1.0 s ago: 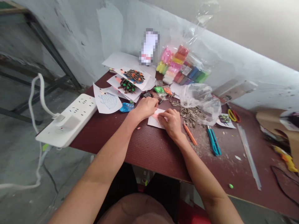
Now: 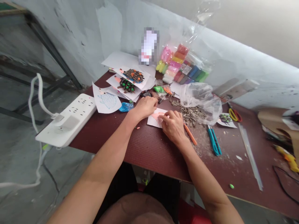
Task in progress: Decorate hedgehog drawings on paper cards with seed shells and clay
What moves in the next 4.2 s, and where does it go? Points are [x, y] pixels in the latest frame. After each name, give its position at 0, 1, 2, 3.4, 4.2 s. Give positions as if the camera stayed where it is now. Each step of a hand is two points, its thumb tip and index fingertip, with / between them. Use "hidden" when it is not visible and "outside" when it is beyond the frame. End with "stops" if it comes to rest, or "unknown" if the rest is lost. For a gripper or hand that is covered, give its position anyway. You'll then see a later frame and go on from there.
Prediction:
left hand: [154, 107]/[154, 108] [153, 107]/[155, 108] [153, 107]/[154, 108] [160, 104]/[156, 109] [161, 126]/[159, 126]
right hand: [162, 119]/[159, 118] [163, 119]/[157, 116] [159, 118]/[153, 114] [176, 115]/[169, 109] [175, 116]/[168, 112]

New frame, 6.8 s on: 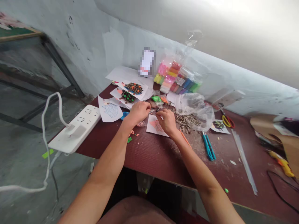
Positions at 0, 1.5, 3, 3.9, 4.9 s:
left hand: [148, 109]/[150, 110] [160, 112]/[157, 115] [153, 107]/[152, 108] [148, 112]/[150, 113] [147, 112]/[150, 114]
right hand: [157, 114]/[154, 115] [158, 113]/[157, 114] [155, 119]/[156, 124] [153, 120]/[151, 121] [149, 119]/[148, 121]

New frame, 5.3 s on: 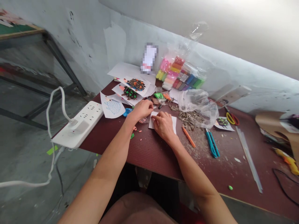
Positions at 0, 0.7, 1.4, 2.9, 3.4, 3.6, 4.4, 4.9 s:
dark clay in small plastic wrapper: hidden hidden hidden [150, 103] [150, 103] [150, 103] [154, 102] [159, 106]
left hand: [150, 109]/[152, 110] [150, 109]/[152, 111] [152, 108]/[153, 110] [158, 116]/[152, 118] [144, 111]/[143, 113] [140, 111]/[144, 112] [148, 100]/[150, 95] [161, 100]/[160, 100]
right hand: [154, 119]/[150, 118] [155, 117]/[152, 116] [155, 120]/[149, 119] [168, 113]/[164, 112] [163, 112]/[161, 115] [159, 110]/[156, 112] [160, 100]/[157, 103] [164, 106]/[163, 106]

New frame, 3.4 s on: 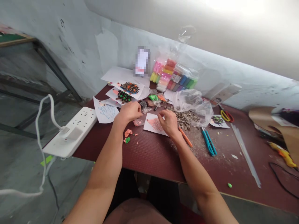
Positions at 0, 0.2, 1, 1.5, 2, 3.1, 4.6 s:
dark clay in small plastic wrapper: [144, 106] [144, 106] [148, 104] [152, 108] [154, 110] [155, 109] hidden
left hand: [140, 114]/[139, 115] [136, 114]/[140, 115] [143, 102]/[144, 98] [155, 102]/[154, 102] [156, 105]/[156, 105] [160, 110]/[156, 109] [155, 104]/[154, 108]
right hand: [158, 114]/[157, 116] [154, 112]/[152, 114] [154, 102]/[152, 104] [159, 107]/[157, 108] [161, 109]/[162, 110] [159, 109]/[156, 110] [160, 112]/[160, 114]

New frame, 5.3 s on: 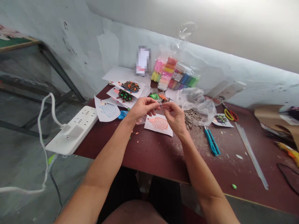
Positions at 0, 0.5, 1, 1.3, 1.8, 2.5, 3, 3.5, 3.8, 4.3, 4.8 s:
tiny black clay ball: [160, 105] [158, 106] [159, 108] [159, 108] [161, 107] [156, 117] [155, 119] stops
left hand: [159, 105]/[159, 106] [158, 104]/[160, 103] [160, 108]/[162, 107] [160, 108]/[162, 113] [162, 108]/[162, 114] [149, 109]/[153, 110] [150, 111]/[153, 113] stops
right hand: [163, 108]/[162, 108] [160, 108]/[160, 109] [159, 109]/[158, 111] [159, 109]/[160, 111] [159, 108]/[162, 109] [157, 116]/[156, 117] [156, 119]/[154, 120] [159, 119]/[154, 118] stops

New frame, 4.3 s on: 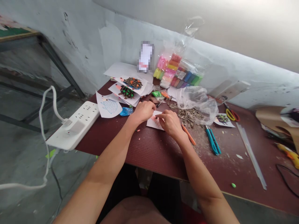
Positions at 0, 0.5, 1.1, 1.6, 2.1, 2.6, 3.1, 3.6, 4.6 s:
left hand: [152, 109]/[155, 111] [152, 109]/[155, 111] [152, 106]/[156, 108] [147, 99]/[151, 99] [150, 103]/[153, 103] [151, 105]/[154, 106] [153, 109]/[157, 111] stops
right hand: [160, 118]/[155, 117] [161, 118]/[156, 117] [169, 112]/[167, 115] [171, 112]/[168, 113] [167, 112]/[167, 117] [169, 114]/[166, 114] [158, 117]/[156, 117] [157, 118]/[157, 119] [158, 118]/[157, 119]

